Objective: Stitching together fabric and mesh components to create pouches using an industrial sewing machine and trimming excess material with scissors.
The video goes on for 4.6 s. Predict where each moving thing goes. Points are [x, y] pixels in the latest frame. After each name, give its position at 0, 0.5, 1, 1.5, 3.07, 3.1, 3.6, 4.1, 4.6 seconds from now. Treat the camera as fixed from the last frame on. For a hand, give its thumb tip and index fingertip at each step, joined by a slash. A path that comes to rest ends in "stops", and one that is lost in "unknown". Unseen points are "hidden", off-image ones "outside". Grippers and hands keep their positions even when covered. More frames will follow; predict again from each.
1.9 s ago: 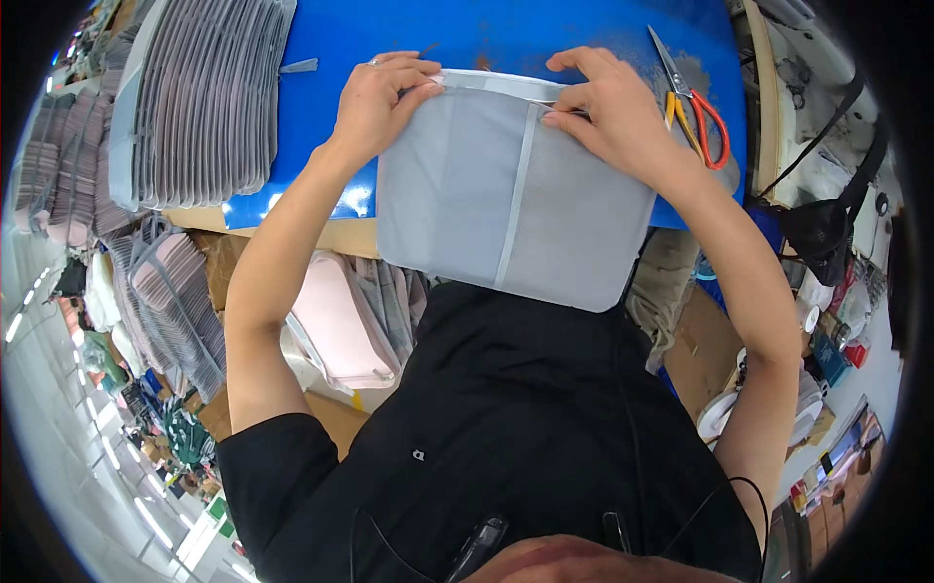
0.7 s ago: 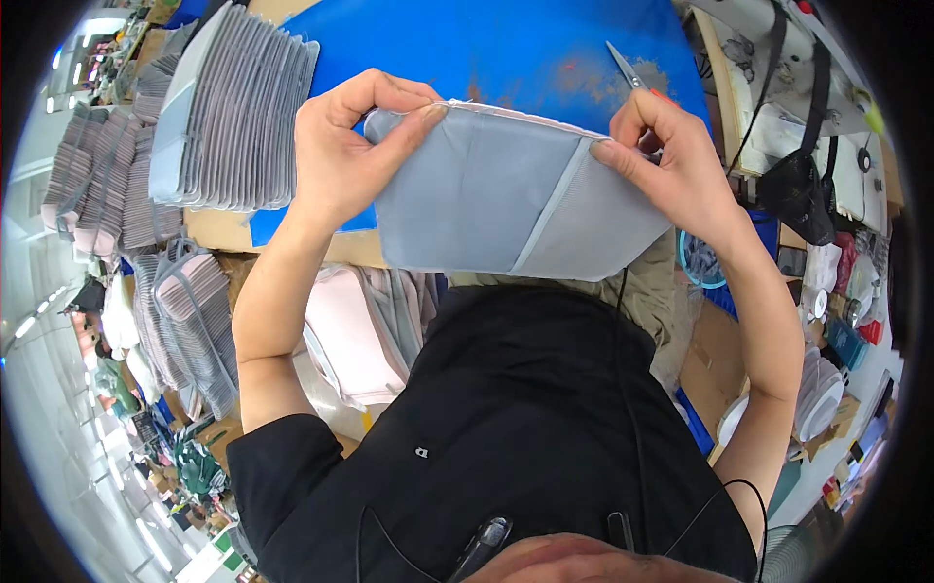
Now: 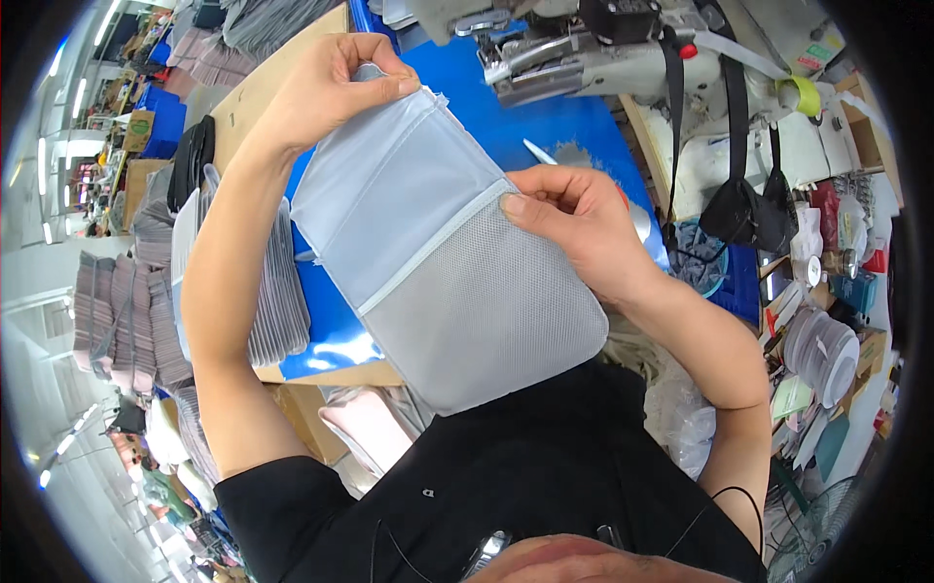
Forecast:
grey mesh pocket panel: [445, 255] [446, 206] [446, 186] [484, 131] [447, 75] [441, 65] [451, 103] [417, 107] [368, 117]
pink and grey fabric pouch: hidden hidden hidden [547, 204] [495, 196] [490, 197] [481, 153] [452, 161] [483, 138]
left hand: [409, 88]/[396, 86] [405, 50]/[405, 26] [411, 24]/[412, 3] [518, 234]/[520, 209] [491, 142]/[493, 136] [487, 133]/[489, 124] [500, 208]/[484, 154] [432, 192]/[431, 161] [508, 204]/[529, 171]
right hand: [507, 205]/[491, 196] [515, 146]/[496, 139] [514, 109]/[498, 101] [531, 124]/[520, 108] [515, 113]/[503, 114] [511, 104]/[500, 105] [493, 78]/[483, 81] [486, 75]/[475, 82] [496, 110]/[489, 103]

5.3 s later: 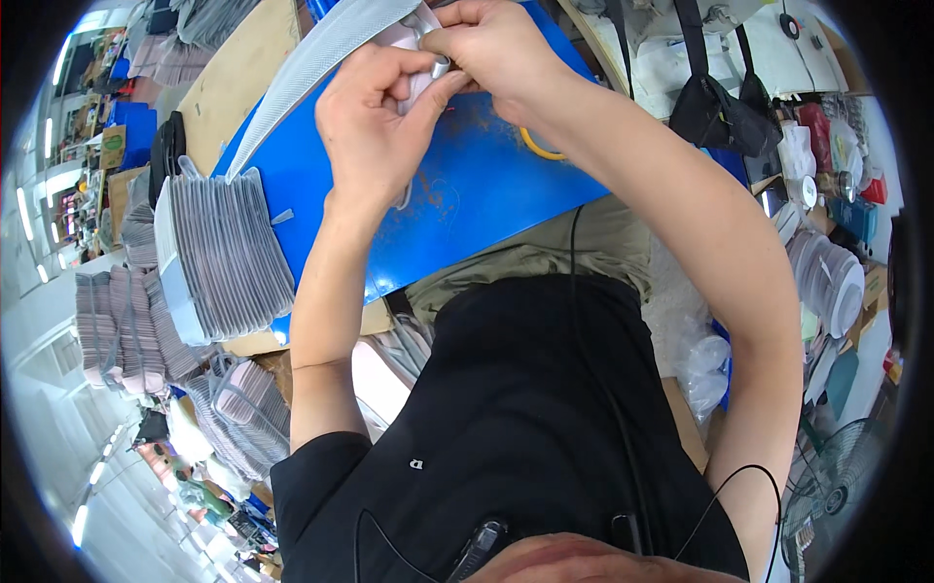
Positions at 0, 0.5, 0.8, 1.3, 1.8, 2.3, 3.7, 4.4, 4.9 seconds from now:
grey mesh pocket panel: [314, 61] [316, 56] [321, 55] outside outside outside [272, 35] [262, 5] outside
pink and grey fabric pouch: [416, 80] [387, 119] [394, 118] [406, 89] [412, 91] [408, 90] [338, 83] [331, 88] [329, 85]
left hand: [454, 82]/[424, 66] [298, 45]/[312, 35] [309, 57]/[319, 42] outside outside outside [326, 97]/[343, 44] [279, 81]/[314, 28] [275, 79]/[307, 25]
right hand: [414, 36]/[403, 30] [413, 38]/[407, 20] [417, 34]/[416, 22] [459, 29]/[449, 16] [463, 26]/[456, 16] [461, 29]/[454, 18] [486, 99]/[474, 85] [522, 142]/[509, 130] [521, 141]/[509, 128]

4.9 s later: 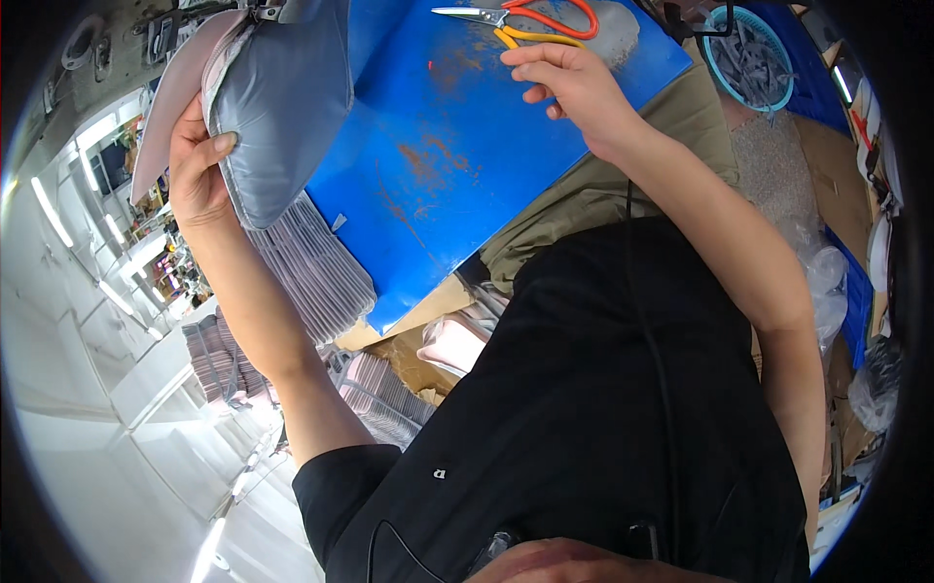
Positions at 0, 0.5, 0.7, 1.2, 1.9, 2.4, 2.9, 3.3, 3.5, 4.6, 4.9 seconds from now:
grey mesh pocket panel: [175, 90] [176, 93] [176, 92] [180, 94] [221, 92] [188, 165] [208, 156] [210, 144] [205, 137] [213, 154] [222, 198]
pink and grey fabric pouch: [280, 114] [281, 113] [280, 115] [282, 115] [288, 92] [324, 71] [311, 96] [341, 66] [350, 63] [394, 102] [409, 146]
left hand: [223, 143]/[229, 79] [224, 143]/[230, 79] [226, 143]/[232, 80] [230, 145]/[234, 79] [304, 120]/[276, 79] [266, 98]/[320, 60] [219, 121]/[274, 41] [264, 88]/[308, 37] [268, 84]/[307, 36] [315, 124]/[312, 97] [346, 158]/[339, 127]
right hand: [519, 68]/[503, 59] [520, 70]/[502, 62] [521, 71]/[504, 63] [520, 70]/[503, 64] [522, 76]/[508, 68] [552, 83]/[538, 74] [553, 81]/[541, 73] [550, 84]/[538, 73] [563, 83]/[550, 63] unknown

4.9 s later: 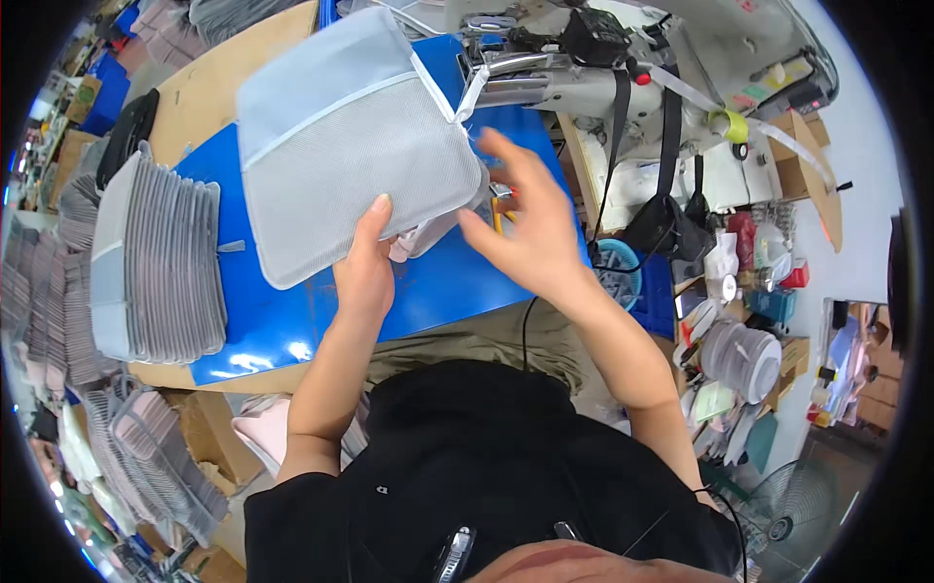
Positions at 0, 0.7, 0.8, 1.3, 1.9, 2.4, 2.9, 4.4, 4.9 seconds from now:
grey mesh pocket panel: [355, 149] [410, 122] [414, 114] [382, 89] [288, 186] [297, 208] stops
pink and grey fabric pouch: [426, 236] [400, 222] [392, 215] [383, 213] [401, 256] [376, 267] [363, 319] [365, 275] [368, 283]
left hand: [379, 208]/[374, 177] [385, 187]/[394, 146] [361, 159]/[369, 130] [371, 70]/[355, 66] [300, 208]/[280, 214] [425, 361]/[407, 340] [267, 249]/[267, 258] [171, 215]/[185, 194] [375, 400]/[356, 378]
right hand: [474, 223]/[492, 140] [452, 168]/[445, 163] [448, 167]/[437, 158] [419, 155]/[435, 168] [482, 302]/[480, 247] [463, 365]/[426, 298] [452, 252]/[465, 247] [521, 304]/[538, 296] [474, 247]/[477, 216]

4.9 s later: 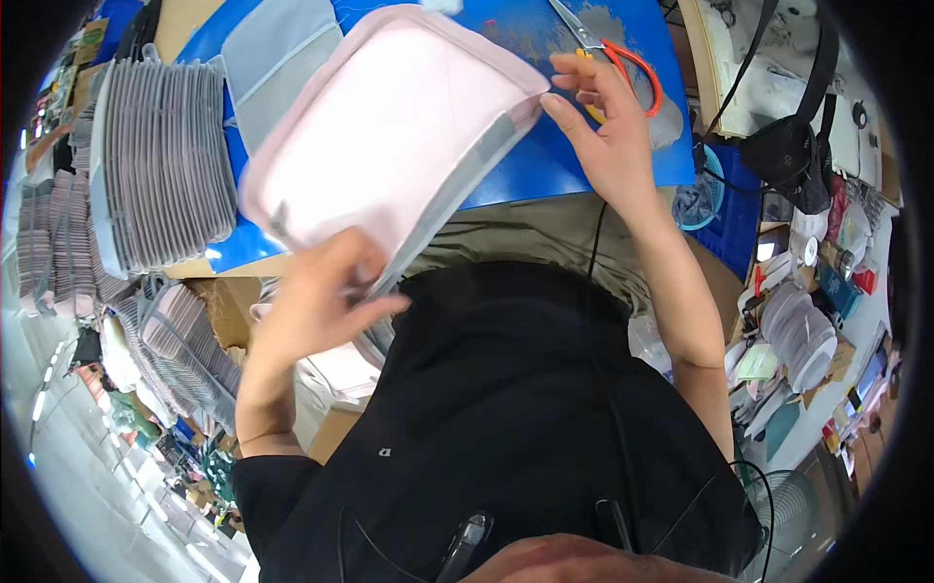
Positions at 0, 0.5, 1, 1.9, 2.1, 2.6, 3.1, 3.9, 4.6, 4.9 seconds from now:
pink and grey fabric pouch: [394, 146] [426, 139] [425, 114] [425, 114] [425, 114] [425, 114] [425, 114] [430, 131] [453, 166] [456, 169]
red and yellow scissors: [606, 51] [606, 51] [606, 51] [606, 51] [606, 51] [606, 51] [606, 51] [602, 104] [313, 205] [326, 216]
left hand: [394, 301]/[370, 272] [425, 250]/[426, 230] outside outside outside outside [460, 53]/[444, 36] [323, 103]/[331, 98] [383, 137]/[408, 119] [396, 143]/[422, 126]
right hand: [548, 108]/[556, 67] [608, 122]/[624, 77] unknown

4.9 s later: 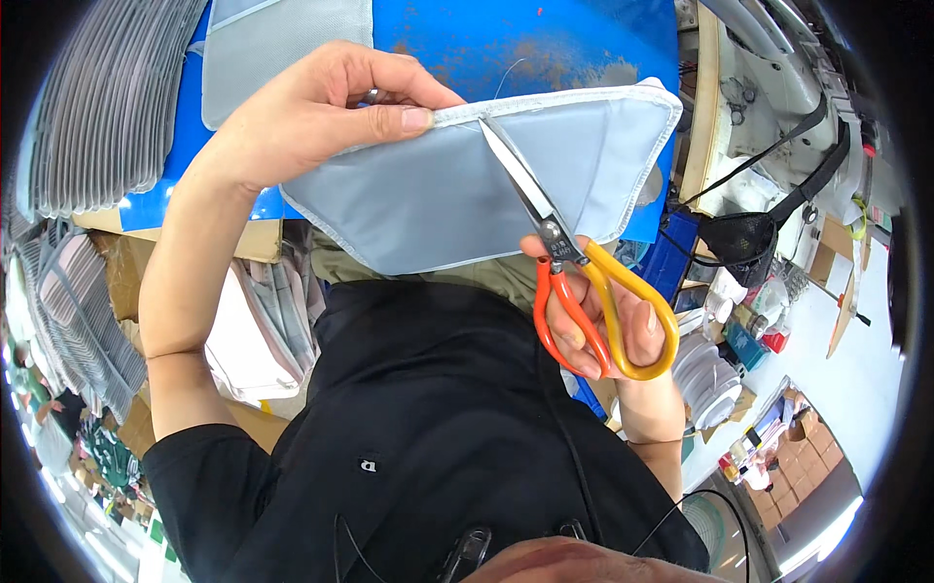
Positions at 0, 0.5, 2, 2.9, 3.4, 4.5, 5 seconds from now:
pink and grey fabric pouch: [482, 182] [480, 181] [489, 188] [493, 190] [492, 192] [491, 194] [500, 195]
red and yellow scissors: [565, 251] [561, 248] [557, 258] [554, 257] [550, 264] [546, 263] [542, 273]
left hand: [431, 132]/[457, 122] [433, 133]/[461, 121] [446, 146]/[472, 134] [459, 146]/[466, 146] [458, 160]/[467, 155] [456, 151]/[470, 150] [459, 158]/[467, 160]
right hand: [663, 311]/[525, 244] [656, 295]/[521, 242] [628, 281]/[516, 258] [620, 277]/[516, 262] [600, 299]/[515, 269] [611, 279]/[506, 271] [589, 309]/[507, 275]

